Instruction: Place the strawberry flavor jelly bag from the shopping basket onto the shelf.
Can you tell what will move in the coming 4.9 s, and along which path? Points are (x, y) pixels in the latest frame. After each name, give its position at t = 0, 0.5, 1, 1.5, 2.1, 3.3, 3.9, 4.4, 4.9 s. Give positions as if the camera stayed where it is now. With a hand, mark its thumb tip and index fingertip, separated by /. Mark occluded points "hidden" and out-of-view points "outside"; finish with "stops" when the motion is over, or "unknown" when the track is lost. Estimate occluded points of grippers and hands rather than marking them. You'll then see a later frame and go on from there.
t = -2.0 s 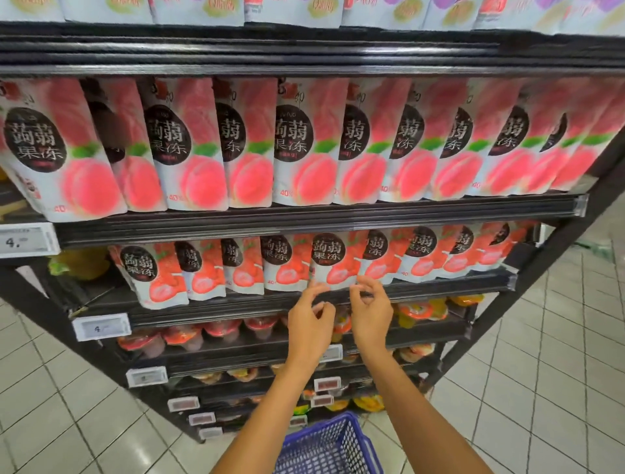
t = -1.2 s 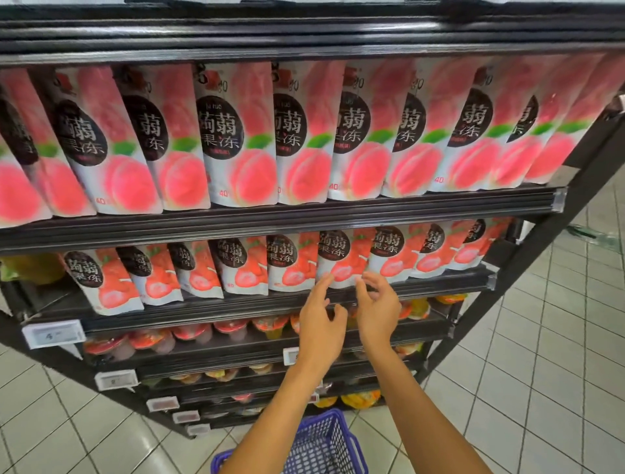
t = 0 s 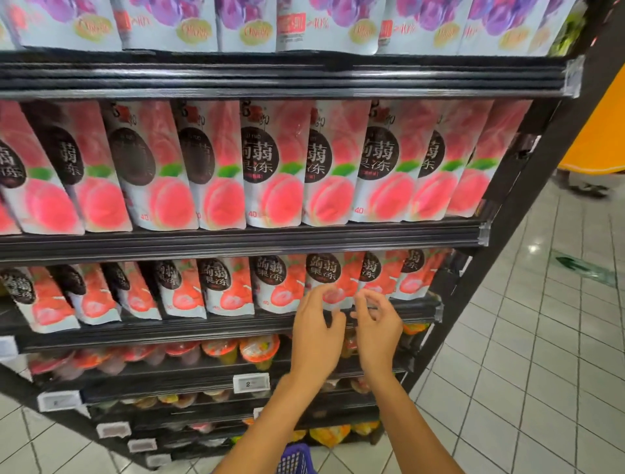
pink peach jelly bag: (29, 171) (29, 171) (29, 171) (29, 171) (29, 171) (29, 171) outside outside outside
pink peach jelly bag: (5, 217) (5, 217) (5, 217) (5, 217) (5, 217) (5, 217) (5, 217) (5, 217) outside
left hand: (337, 308)/(342, 286) (321, 215)/(333, 193) (304, 229)/(316, 209) (225, 237)/(227, 209) (174, 234)/(176, 209) (115, 238)/(111, 206) (7, 240)/outside (16, 244)/(7, 200) (16, 240)/outside
right hand: (362, 293)/(357, 291) (369, 196)/(366, 193) (358, 196)/(358, 191) (242, 200)/(244, 192) (215, 199)/(211, 196) (144, 205)/(145, 206) (52, 191)/(66, 182) (84, 192)/(92, 188) (11, 195)/(1, 185)

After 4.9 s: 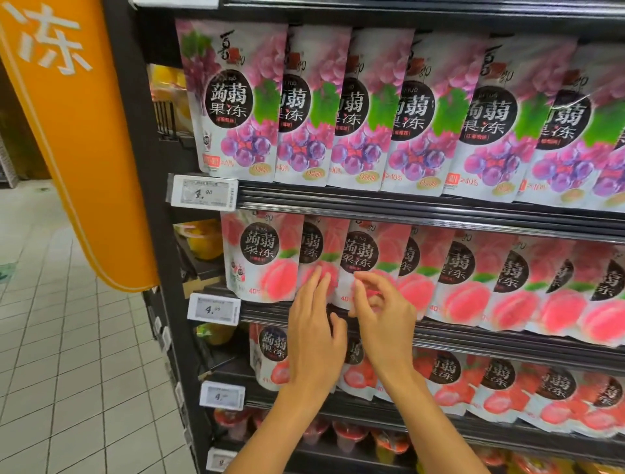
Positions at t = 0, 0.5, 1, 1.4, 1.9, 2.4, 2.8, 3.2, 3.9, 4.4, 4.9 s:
pink peach jelly bag: (322, 254) (323, 260) (330, 261) (334, 263) (336, 263) (337, 264) (338, 265) hidden hidden hidden hidden
left hand: (333, 312)/(326, 271) (283, 298)/(266, 258) (288, 304)/(277, 263) (284, 306)/(273, 263) (295, 307)/(273, 263) (301, 312)/(278, 266) (317, 342)/(316, 307) outside outside outside outside
right hand: (358, 280)/(353, 272) (340, 272)/(333, 284) (341, 275)/(339, 271) (353, 278)/(351, 273) (359, 277)/(358, 274) (355, 286)/(359, 280) (372, 317)/(372, 318) outside outside outside outside

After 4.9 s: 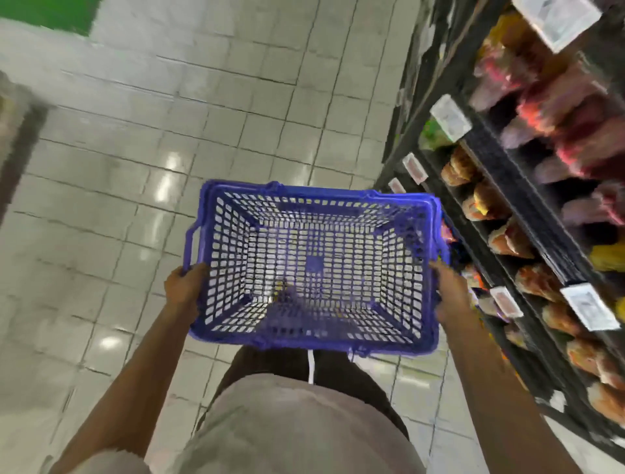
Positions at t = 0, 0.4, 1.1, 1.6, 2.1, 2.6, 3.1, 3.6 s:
blue plastic shopping basket: (316, 267) (192, 173) outside outside outside outside outside outside
left hand: (210, 268)/(203, 269) (93, 222)/(96, 228) outside/(3, 58) outside outside outside outside outside/(4, 28)
right hand: (425, 263)/(422, 267) (302, 125)/(307, 128) outside outside outside outside outside outside

